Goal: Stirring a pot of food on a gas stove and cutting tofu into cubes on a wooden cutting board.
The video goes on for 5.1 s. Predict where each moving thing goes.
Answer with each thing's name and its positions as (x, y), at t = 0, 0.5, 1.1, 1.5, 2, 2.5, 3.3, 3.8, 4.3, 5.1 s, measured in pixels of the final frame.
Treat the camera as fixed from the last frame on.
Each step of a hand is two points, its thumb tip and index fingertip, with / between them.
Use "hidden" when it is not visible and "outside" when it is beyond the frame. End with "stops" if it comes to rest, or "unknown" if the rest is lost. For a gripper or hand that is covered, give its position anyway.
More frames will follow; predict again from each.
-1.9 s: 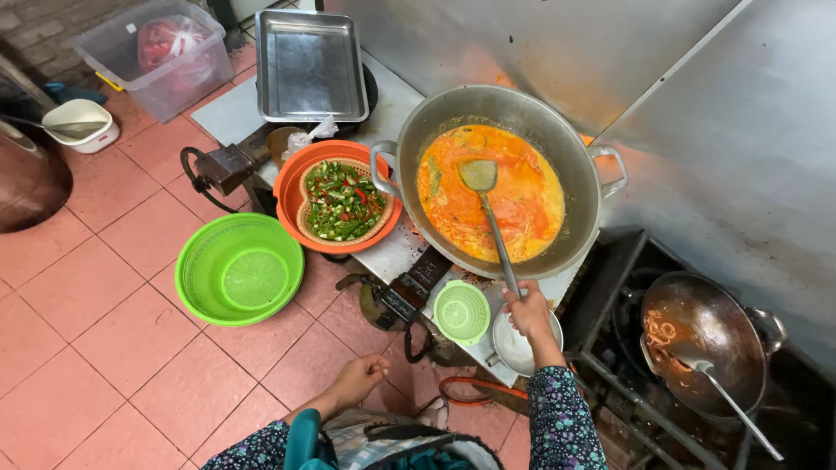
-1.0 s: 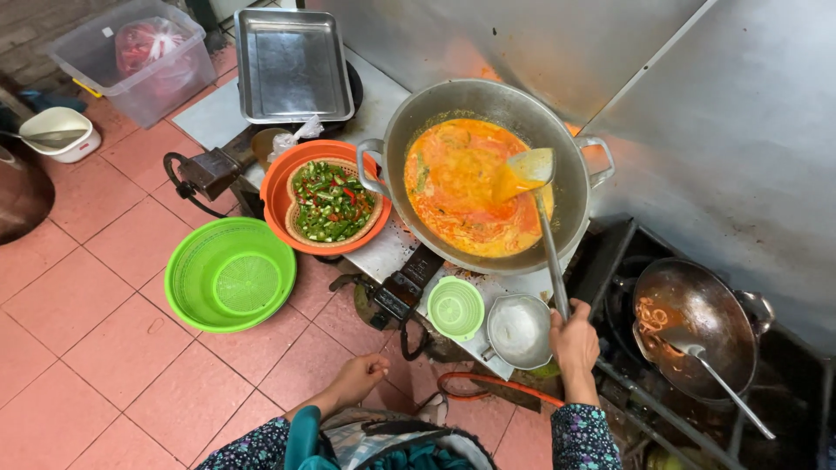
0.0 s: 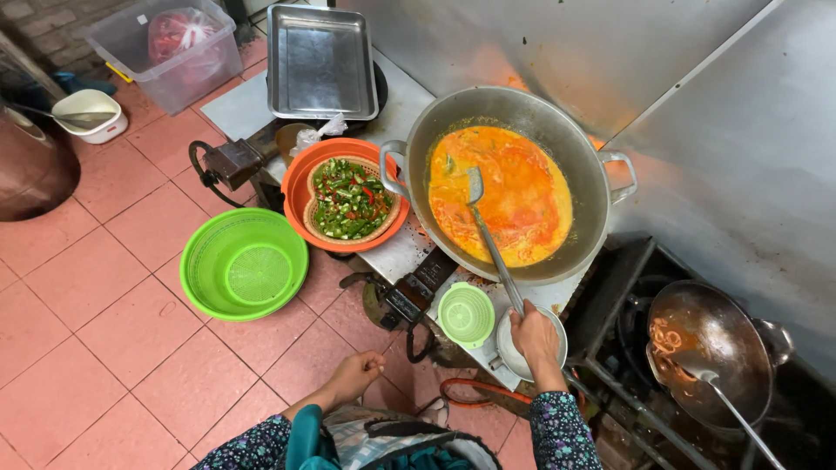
long metal spatula: (491, 243) (520, 239) (562, 251) (552, 262) (560, 258) (587, 227) (439, 189) (422, 192) (436, 214) hidden
left hand: (381, 368)/(383, 364) (386, 364)/(386, 360) (395, 332)/(391, 320) (393, 332)/(386, 315) (399, 329)/(382, 319) (393, 334)/(383, 318) (395, 332)/(385, 319) (399, 329)/(386, 318) (390, 328)/(378, 319) outside
right hand: (512, 312)/(526, 301) (533, 319)/(556, 303) (574, 329)/(588, 327) (561, 326)/(574, 324) (571, 324)/(591, 317) (591, 328)/(623, 307) (455, 283)/(474, 255) (430, 286)/(449, 251) (492, 378)/(527, 353) outside

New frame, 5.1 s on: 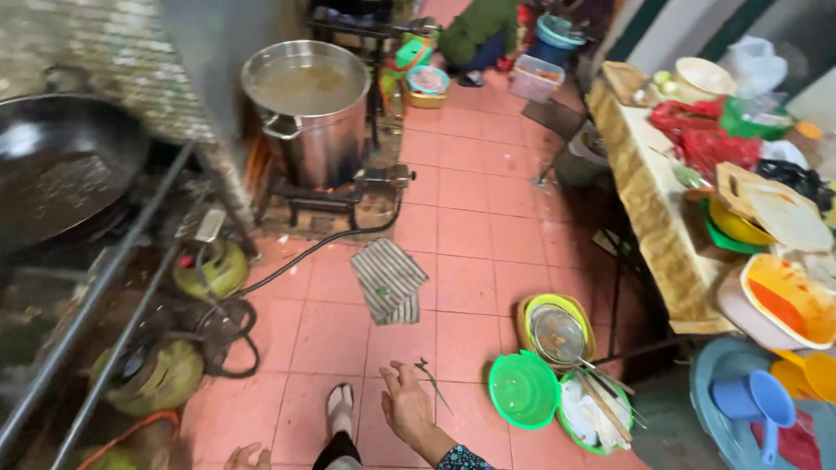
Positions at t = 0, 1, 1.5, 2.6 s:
left hand: (268, 439)/(255, 434) (489, 161)/(488, 159) (525, 64)/(522, 65) (707, 85)/(705, 89)
right hand: (388, 395)/(385, 370) (552, 175)/(553, 173) (608, 86)/(616, 83) (613, 124)/(629, 121)

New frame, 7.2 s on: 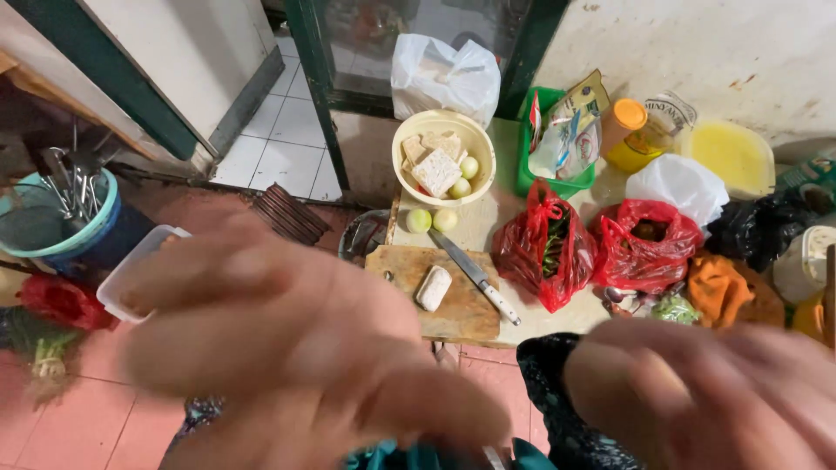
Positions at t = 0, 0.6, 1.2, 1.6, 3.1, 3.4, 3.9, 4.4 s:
kitchen knife: (474, 274) (467, 269) (466, 289) (460, 296) (488, 308) (477, 302) (470, 306) (467, 307)
small white tofu block: (434, 287) (440, 289) (441, 285) (442, 286) (450, 289) stops
left hand: (510, 271)/(440, 222) (443, 301)/(430, 277) (442, 296)/(427, 268) (442, 287)/(437, 265) (449, 305)/(455, 276) (448, 300)/(452, 282) stops

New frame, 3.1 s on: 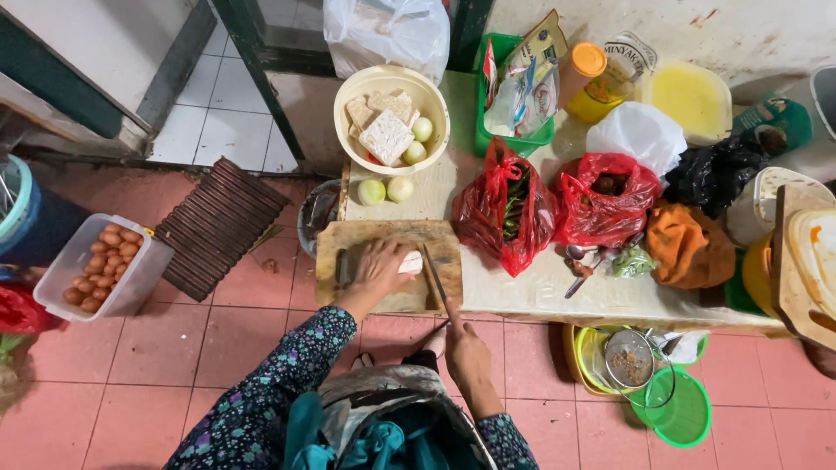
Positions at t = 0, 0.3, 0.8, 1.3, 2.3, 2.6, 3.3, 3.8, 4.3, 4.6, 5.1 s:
kitchen knife: (439, 286) (427, 281) (422, 285) (417, 286) (421, 285) (410, 281) (400, 282) (404, 286) (398, 288) (404, 287) (453, 267)
small white tofu block: (408, 262) (407, 262) (409, 262) (408, 264) (407, 262) (402, 262) (398, 263) (400, 263) (399, 264) (405, 262) (422, 253)
left hand: (408, 278)/(411, 248) (406, 273)/(409, 255) (405, 275)/(410, 259) (401, 273)/(404, 261) (396, 274)/(394, 258) (394, 272)/(389, 259) (389, 271)/(383, 260) (387, 271)/(381, 262) (385, 272)/(377, 267) (381, 271)/(371, 261) (409, 221)/(383, 195)
right hand: (451, 333)/(451, 301) (445, 331)/(442, 295) (433, 335)/(436, 294) (426, 344)/(434, 299) (435, 323)/(431, 291) (439, 333)/(426, 295) (429, 330)/(424, 296) (424, 326)/(420, 295) (423, 335)/(417, 302) (429, 328)/(423, 298) (464, 314)/(463, 284)

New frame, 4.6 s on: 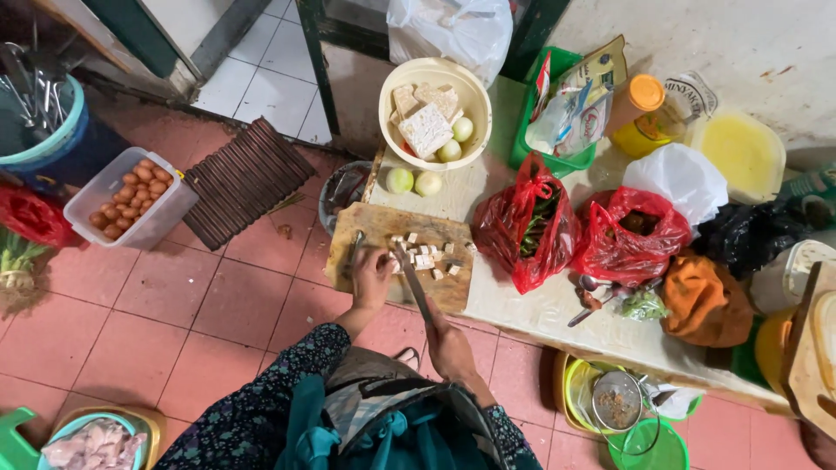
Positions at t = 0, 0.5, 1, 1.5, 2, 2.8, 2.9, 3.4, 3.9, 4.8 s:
kitchen knife: (414, 283) (459, 281) (419, 277) (405, 270) (401, 276) (407, 269) (407, 268) (406, 263) (409, 282) (406, 274)
small white tofu block: (418, 258) (437, 253) stops
beige rectangular tofu block: hidden hidden hidden hidden hidden hidden hidden (428, 37) (393, 254) (391, 253)
left hand: (393, 263)/(386, 251) (431, 220)/(412, 190) (449, 152)/(439, 102) (434, 96)/(443, 87) (462, 100)/(461, 83) (448, 97)/(448, 100) (435, 101)/(442, 102) (428, 74)/(436, 72) (393, 264)/(385, 261) (392, 259)/(384, 230)
right hand: (428, 328)/(429, 297) (466, 322)/(471, 292) (422, 320)/(428, 293) (407, 317)/(413, 289) (404, 323)/(412, 296) (401, 316)/(413, 293) (400, 316)/(412, 292) (401, 310)/(413, 284) (411, 318)/(419, 288) (413, 317)/(418, 286)

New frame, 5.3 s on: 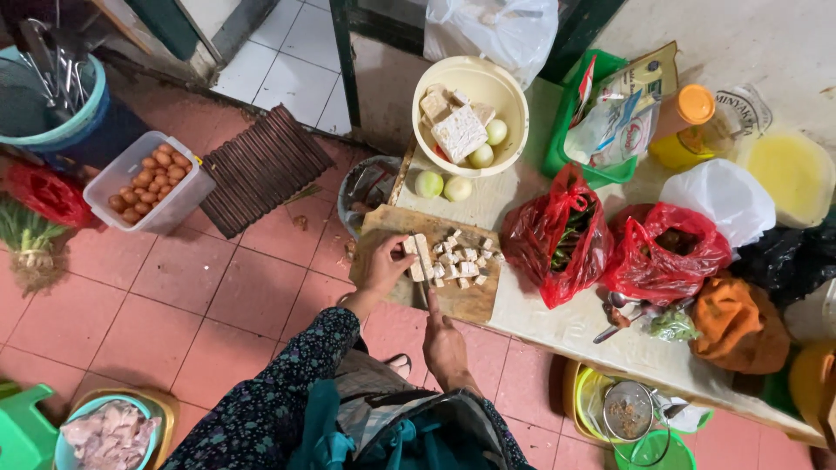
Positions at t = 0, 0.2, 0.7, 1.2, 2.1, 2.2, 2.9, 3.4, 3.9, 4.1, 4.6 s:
kitchen knife: (426, 277) (425, 275) (460, 290) (442, 284) (437, 279) (436, 281) (430, 282) stops
left hand: (417, 256)/(408, 237) (416, 255)/(408, 236) (417, 249)/(435, 246) (408, 273)/(414, 238) (408, 269)/(416, 245) (408, 269)/(416, 248) (405, 269)/(416, 251) (408, 268)/(414, 249) stops
right hand: (433, 321)/(437, 287) (432, 317)/(437, 285) (456, 342)/(469, 311) (445, 337)/(453, 305) (445, 330)/(448, 296) (445, 329)/(448, 296) (437, 326)/(443, 294) (441, 340)/(440, 301) stops

